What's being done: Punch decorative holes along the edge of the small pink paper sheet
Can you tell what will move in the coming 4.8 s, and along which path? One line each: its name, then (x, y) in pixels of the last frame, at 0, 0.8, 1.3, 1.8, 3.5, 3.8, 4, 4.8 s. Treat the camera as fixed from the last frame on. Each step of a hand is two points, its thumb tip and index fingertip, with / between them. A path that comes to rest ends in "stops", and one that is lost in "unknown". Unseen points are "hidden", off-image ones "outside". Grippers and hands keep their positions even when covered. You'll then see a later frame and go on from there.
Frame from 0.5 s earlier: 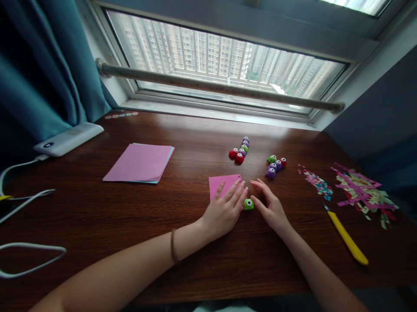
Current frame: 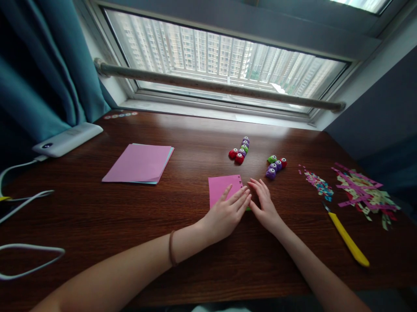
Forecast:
small pink paper sheet: (225, 192) (225, 192) (227, 193) (233, 216) (236, 213) stops
green one-eyed paper punch: (248, 206) (248, 205) (268, 181) (268, 178) (273, 170) stops
left hand: (243, 213)/(253, 197) (232, 206)/(243, 187) (234, 208)/(242, 191) (244, 214)/(235, 191) (243, 208)/(235, 198) stops
right hand: (250, 199)/(249, 184) (248, 208)/(247, 194) (268, 185)/(272, 179) (267, 185)/(268, 183) (330, 177)/(333, 174) (329, 176)/(325, 175) (284, 180)/(275, 179) (258, 175)/(256, 168)

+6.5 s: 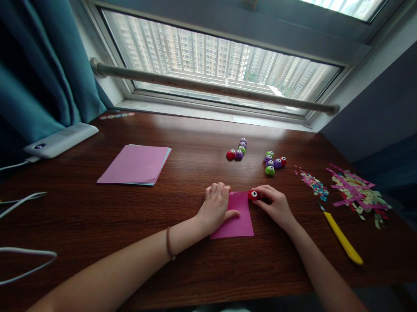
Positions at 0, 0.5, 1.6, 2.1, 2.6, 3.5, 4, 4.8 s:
left hand: (239, 213)/(231, 193) (240, 214)/(230, 193) (240, 213)/(228, 195) (240, 212)/(228, 195) (240, 212)/(228, 194) (239, 214)/(244, 188) (240, 215)/(249, 192) (242, 211)/(249, 192)
right hand: (255, 201)/(252, 192) (253, 199)/(251, 190) (254, 199)/(255, 190) (254, 199)/(256, 192) (253, 201)/(250, 194) (250, 203)/(246, 195) (248, 190)/(244, 180) (246, 193)/(243, 179)

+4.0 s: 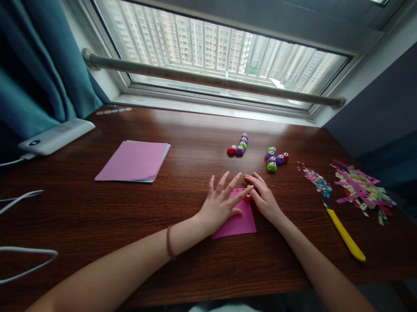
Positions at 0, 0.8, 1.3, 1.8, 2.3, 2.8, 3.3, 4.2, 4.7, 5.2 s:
red one-eyed paper punch: (248, 197) (248, 196) (248, 195) (247, 195) (247, 194) (246, 194) (251, 191) (269, 175) (272, 173) (273, 174)
left hand: (241, 212)/(250, 189) (244, 208)/(251, 189) (241, 202)/(252, 189) (237, 203)/(249, 186) (239, 205)/(239, 184) (240, 206)/(240, 186) (241, 206)/(240, 187) (241, 207)/(240, 187) (240, 207)/(241, 188) (238, 206)/(241, 191)
right hand: (250, 187)/(245, 177) (247, 190)/(244, 176) (247, 189)/(244, 174) (246, 189)/(246, 174) (248, 199)/(246, 191) (247, 198)/(245, 190) (251, 194)/(250, 186) (270, 179)/(269, 173) (270, 177)/(273, 173) (261, 185)/(263, 186)

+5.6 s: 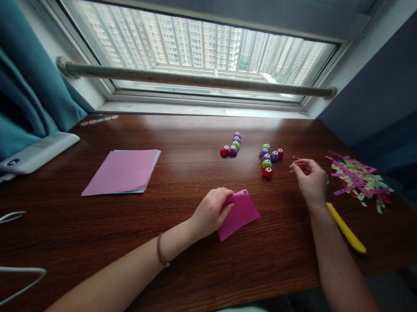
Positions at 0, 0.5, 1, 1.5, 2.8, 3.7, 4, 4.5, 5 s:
small pink paper sheet: (235, 213) (236, 226) (239, 235) (241, 222) (235, 203) (235, 206) (235, 205) stops
purple one-eyed paper punch: (233, 151) (233, 151) (233, 151) (233, 151) (233, 151) (233, 151) (233, 151) (255, 170) (257, 189)
left hand: (232, 204)/(235, 196) (241, 222)/(237, 185) (236, 226)/(241, 195) (229, 197)/(232, 182) (228, 199)/(230, 185) (237, 209)/(235, 188) (240, 216)/(231, 185) (238, 212)/(232, 186) (238, 211)/(232, 186)
right hand: (292, 165)/(295, 164) (322, 168)/(322, 164) (254, 195)/(252, 201) (251, 203)/(250, 202) (267, 177)/(265, 178) (251, 173)/(247, 169) (237, 157)/(233, 145) (252, 174)/(255, 166) (254, 194)/(257, 186)

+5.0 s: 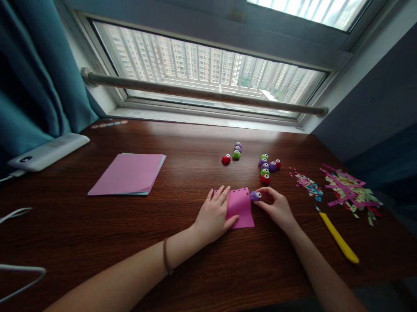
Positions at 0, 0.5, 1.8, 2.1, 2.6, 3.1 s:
purple one-eyed paper punch: (256, 196) (253, 200) (250, 203) stops
left hand: (238, 217)/(233, 192) (239, 219)/(233, 192) (236, 210)/(235, 193) (224, 190)/(228, 195) (219, 186)/(223, 194) (221, 187)/(224, 195)
right hand: (254, 201)/(256, 193) (253, 204)/(254, 196) (260, 190)/(258, 188) (265, 187)/(261, 188) (260, 190)/(259, 190) (262, 190)/(262, 189)

